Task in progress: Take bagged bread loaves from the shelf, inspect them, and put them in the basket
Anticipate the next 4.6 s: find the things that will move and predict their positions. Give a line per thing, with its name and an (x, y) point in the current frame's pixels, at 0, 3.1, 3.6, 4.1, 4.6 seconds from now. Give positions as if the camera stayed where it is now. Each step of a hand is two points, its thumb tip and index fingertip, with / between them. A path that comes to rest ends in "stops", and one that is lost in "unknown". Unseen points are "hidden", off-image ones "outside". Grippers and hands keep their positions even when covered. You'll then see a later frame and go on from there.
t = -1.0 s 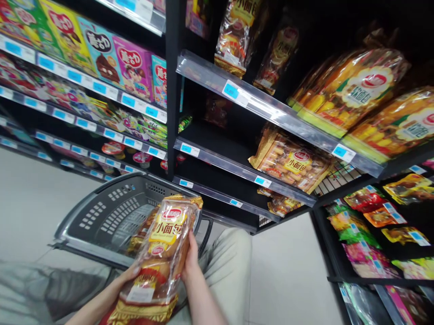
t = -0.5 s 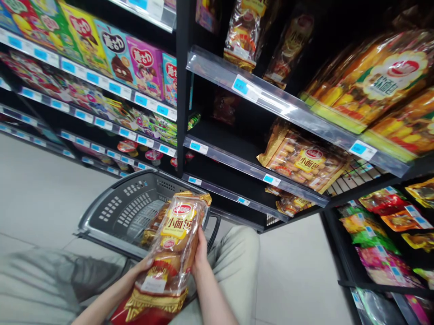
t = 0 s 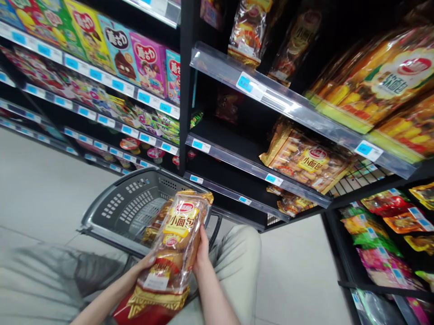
gold and clear bag of mini bread: (174, 250) (178, 245) (179, 241) (171, 246) (175, 245)
left hand: (166, 264)/(168, 245) (167, 257)/(162, 230) (150, 244)/(155, 223) (158, 251)/(167, 228) (159, 250)/(161, 224)

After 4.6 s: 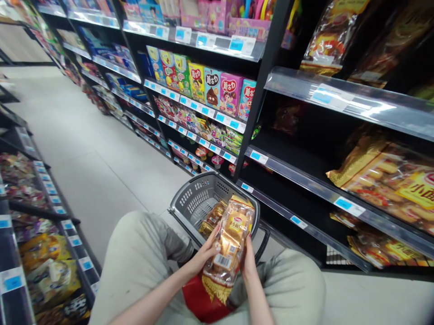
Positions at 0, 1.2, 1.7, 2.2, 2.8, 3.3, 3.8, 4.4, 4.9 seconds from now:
gold and clear bag of mini bread: (230, 247) (231, 246) (226, 243) (235, 249) (229, 245) (232, 250) (231, 245) (229, 236) (228, 238)

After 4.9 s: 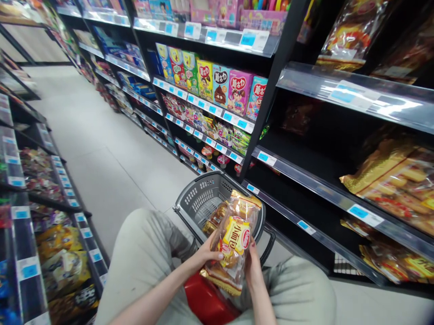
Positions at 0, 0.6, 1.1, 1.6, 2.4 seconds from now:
left hand: (222, 258)/(226, 228) (225, 259)/(228, 229) (226, 258)/(229, 232) (226, 256)/(228, 231) (222, 243)/(225, 231)
right hand: (251, 242)/(248, 232) (237, 248)/(244, 234) (230, 254)/(241, 232) (230, 253)/(239, 233) (239, 246)/(241, 232)

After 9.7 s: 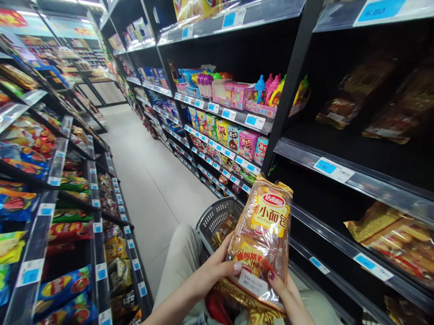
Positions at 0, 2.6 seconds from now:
left hand: (241, 267)/(244, 228) (235, 234)/(243, 230)

